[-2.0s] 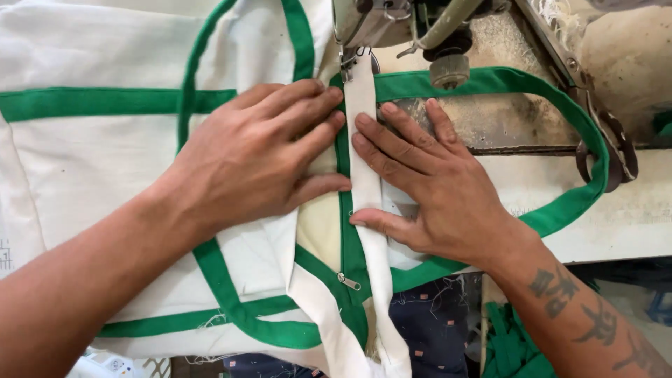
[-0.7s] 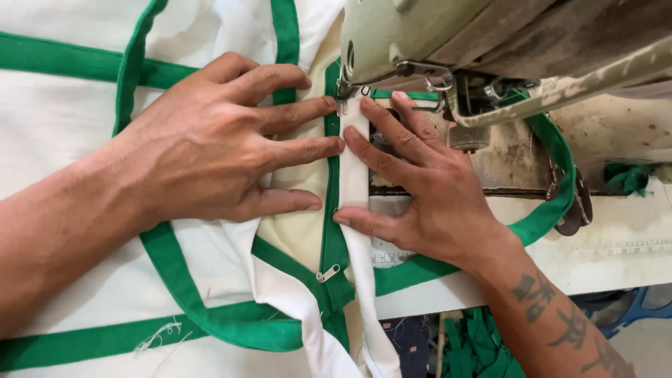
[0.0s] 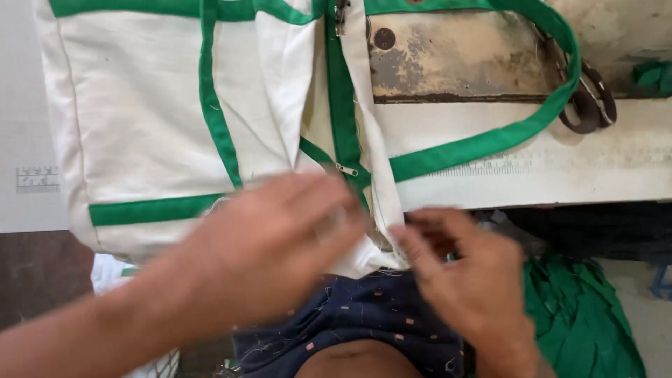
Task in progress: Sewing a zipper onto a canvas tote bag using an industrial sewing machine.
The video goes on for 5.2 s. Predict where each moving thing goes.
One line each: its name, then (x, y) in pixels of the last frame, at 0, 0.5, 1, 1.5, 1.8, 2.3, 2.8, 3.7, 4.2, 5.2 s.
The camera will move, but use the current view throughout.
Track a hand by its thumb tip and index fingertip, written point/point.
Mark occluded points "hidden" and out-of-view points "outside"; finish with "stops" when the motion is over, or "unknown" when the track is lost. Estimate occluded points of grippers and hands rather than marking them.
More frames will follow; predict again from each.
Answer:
white canvas tote bag with green straps and zipper: (220, 121) (206, 139) (225, 122) (213, 128) (218, 133) (213, 131) (207, 130) (217, 114) (211, 119) (210, 112)
left hand: (358, 253)/(361, 220) (266, 340)/(245, 357) (363, 206)/(347, 177) (328, 226)/(350, 183) (329, 227)/(356, 188) (311, 226)/(346, 188) (328, 219)/(346, 190) (329, 224)/(354, 176) (342, 234)/(361, 181) (343, 167)/(325, 79)
right hand: (390, 230)/(412, 216) (354, 212)/(327, 193) (402, 257)/(392, 255) (374, 260)/(404, 296) (353, 262)/(385, 246) (378, 245)/(368, 257) (357, 247)/(381, 280) (360, 250)/(364, 269) (358, 163)/(370, 110) (348, 176)/(347, 79)

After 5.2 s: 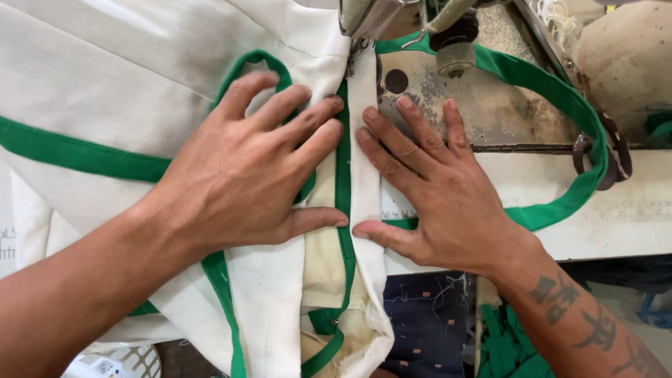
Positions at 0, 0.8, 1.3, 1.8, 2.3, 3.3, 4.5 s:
white canvas tote bag with green straps and zipper: (200, 168) (216, 158) (220, 140) (203, 118) (212, 165) (204, 158) (210, 162)
left hand: (350, 227)/(332, 130) (347, 229)/(347, 148) (340, 193)/(345, 110) (336, 229)/(331, 185) outside/(367, 339) (353, 237)/(354, 196) (347, 252)/(354, 191)
right hand: (354, 232)/(357, 132) (355, 232)/(354, 140) (359, 202)/(353, 109) (357, 176)/(351, 85) (360, 297)/(400, 259) (360, 303)/(378, 321) (352, 240)/(365, 157)

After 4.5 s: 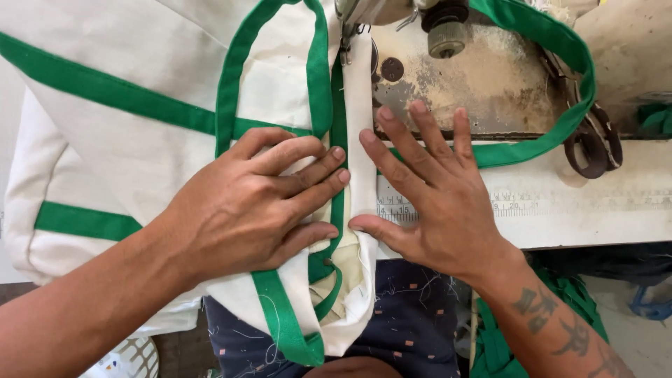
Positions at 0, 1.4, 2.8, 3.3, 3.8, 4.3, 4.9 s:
white canvas tote bag with green straps and zipper: (205, 142) (206, 87) (185, 82) (194, 69) (197, 69) (202, 73) (192, 47)
left hand: (340, 231)/(347, 172) (336, 181)/(339, 115) (347, 154)/(341, 106) (343, 136)/(344, 91) (343, 146)/(362, 110) (341, 145)/(352, 98) (335, 110)/(346, 71)
right hand: (346, 222)/(357, 139) (346, 183)/(346, 99) (384, 209)/(342, 184) (393, 212)/(343, 183) (396, 154)/(382, 109) (361, 161)/(355, 99) (365, 130)/(356, 70)

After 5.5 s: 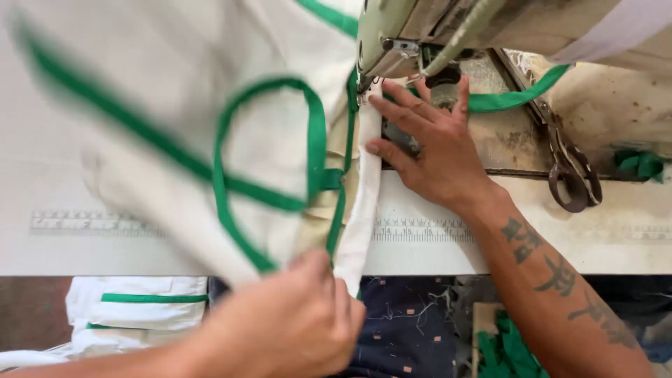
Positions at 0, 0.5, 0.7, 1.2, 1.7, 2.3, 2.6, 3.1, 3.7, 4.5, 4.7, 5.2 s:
white canvas tote bag with green straps and zipper: (215, 131) (228, 122) (237, 113) (238, 117) (233, 120) (228, 128) (233, 123) (232, 109) (221, 117) (226, 119) stops
left hand: (315, 292)/(314, 293) (364, 340)/(343, 311) (397, 202)/(389, 181) (355, 204)/(343, 193) (361, 201)/(379, 153) (353, 196)/(365, 162) (351, 177)/(363, 140) (352, 162)/(364, 121) (367, 290)/(358, 299) (336, 193)/(365, 168) (351, 201)/(373, 159) (343, 207)/(375, 164)
right hand: (375, 145)/(374, 100) (379, 266)/(361, 228) (374, 260)/(360, 233) (397, 262)/(367, 240) (389, 200)/(395, 162) (366, 216)/(370, 156) (365, 200)/(366, 140) (366, 177)/(369, 117) (377, 235)/(353, 204) (392, 255)/(373, 218) (388, 251)/(375, 218) (376, 202)/(374, 150)

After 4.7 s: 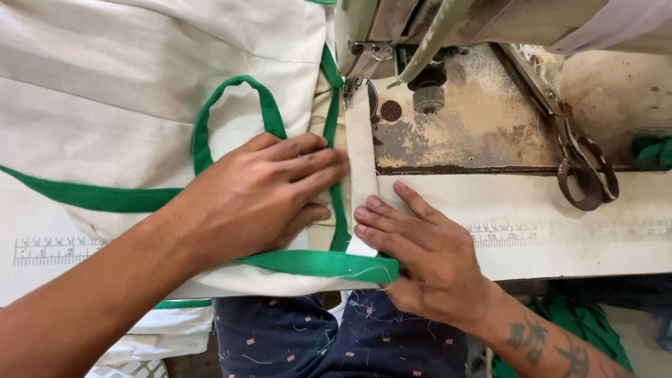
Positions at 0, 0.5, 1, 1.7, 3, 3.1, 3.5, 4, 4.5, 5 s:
white canvas tote bag with green straps and zipper: (189, 131) (196, 133) (200, 113) (199, 140) (190, 125) (187, 115) (177, 119) (175, 116) (178, 88) (169, 80)
large metal scissors: (560, 121) (560, 121) (560, 121) (560, 121) (560, 121) (560, 121) (560, 121) (541, 126) (568, 148) (542, 188)
left hand: (331, 211)/(353, 165) (324, 218)/(355, 170) (317, 187)/(348, 142) (354, 274)/(353, 258) (323, 208)/(350, 159) (323, 205)/(350, 158) (319, 207)/(347, 164) (357, 177)/(340, 123) (313, 135)/(339, 117) (322, 123)/(307, 130)
right hand: (371, 264)/(355, 229) (362, 208)/(355, 155) (360, 179)/(353, 130) (380, 200)/(341, 186) (591, 108)/(590, 108) (538, 145)/(538, 124) (485, 120)/(481, 120) (470, 56)/(512, 66) (497, 114)/(501, 120) (427, 163)/(441, 166)

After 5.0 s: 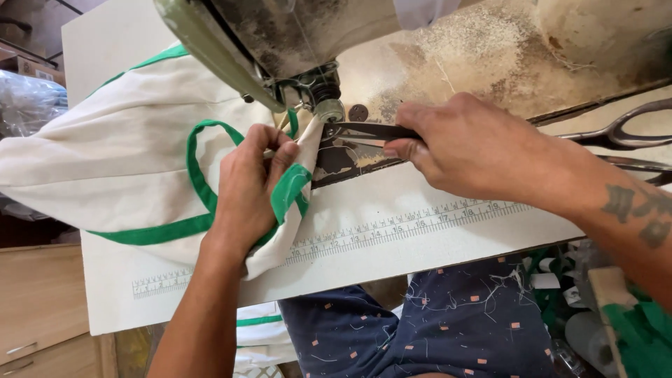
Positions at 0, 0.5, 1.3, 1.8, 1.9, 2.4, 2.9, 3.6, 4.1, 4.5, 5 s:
white canvas tote bag with green straps and zipper: (168, 158) (163, 154) (159, 160) (184, 186) (180, 183) (170, 187) (172, 190) (191, 186) (198, 185) (203, 163) (193, 162)
large metal scissors: (525, 142) (482, 144) (524, 149) (593, 85) stops
left hand: (292, 147)/(284, 156) (287, 151)/(289, 161) (306, 203)/(311, 185) (356, 285)/(366, 265) (328, 286)/(349, 275) (313, 278)/(325, 300) (330, 286)/(340, 297) (319, 209)/(317, 171) (314, 202)/(322, 162) (300, 170)/(314, 137) (296, 230)/(301, 227)
right hand: (392, 153)/(414, 150) (349, 148)/(377, 155) (389, 141)/(414, 140) (420, 130)/(418, 87) (367, 177)/(377, 134) (421, 135)/(443, 92) (458, 118)/(457, 60) (335, 230)/(323, 209) (353, 217)/(330, 209) (357, 185)/(323, 178) (319, 202)/(318, 176)

